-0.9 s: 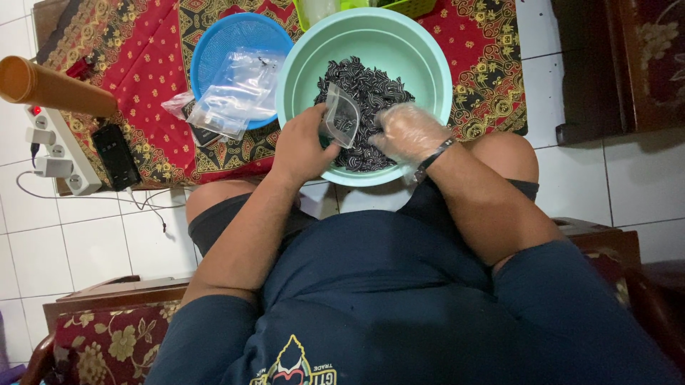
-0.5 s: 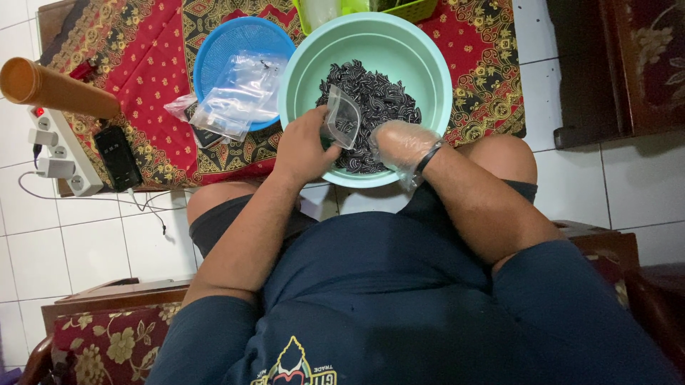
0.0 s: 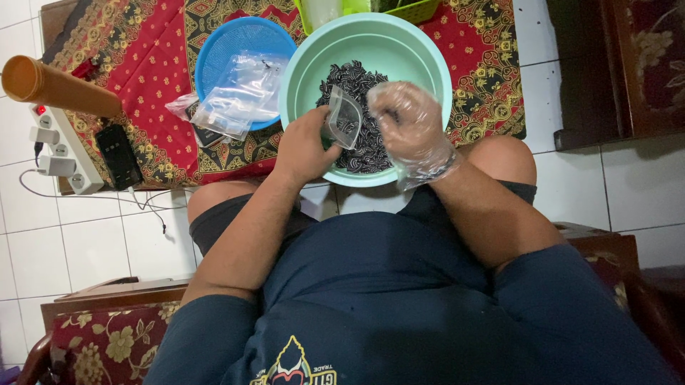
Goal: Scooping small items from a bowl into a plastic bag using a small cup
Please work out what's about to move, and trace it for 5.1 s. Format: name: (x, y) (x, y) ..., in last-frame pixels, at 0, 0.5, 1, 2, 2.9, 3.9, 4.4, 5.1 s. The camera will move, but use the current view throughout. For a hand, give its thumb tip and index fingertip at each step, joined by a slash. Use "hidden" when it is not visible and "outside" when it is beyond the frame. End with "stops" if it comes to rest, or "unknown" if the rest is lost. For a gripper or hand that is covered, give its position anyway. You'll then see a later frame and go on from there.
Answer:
right hand: (373, 103)/(372, 110) (379, 125)/(377, 114) (373, 151)/(375, 148) (363, 116)/(362, 107) (381, 90)/(375, 89) (367, 138)/(371, 138) (362, 116)/(369, 116) (357, 127)/(367, 114)

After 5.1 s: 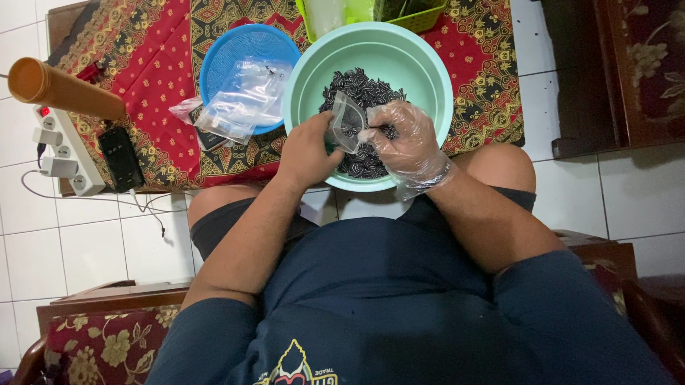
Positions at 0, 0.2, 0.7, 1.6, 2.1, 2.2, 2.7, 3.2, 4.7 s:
right hand: (361, 132)/(370, 119) (380, 118)/(368, 103) (374, 162)/(384, 152) (376, 134)/(371, 129) (364, 126)/(369, 126) (356, 130)/(362, 128) (347, 135)/(354, 134) (338, 128)/(348, 129) (362, 112)/(374, 121)

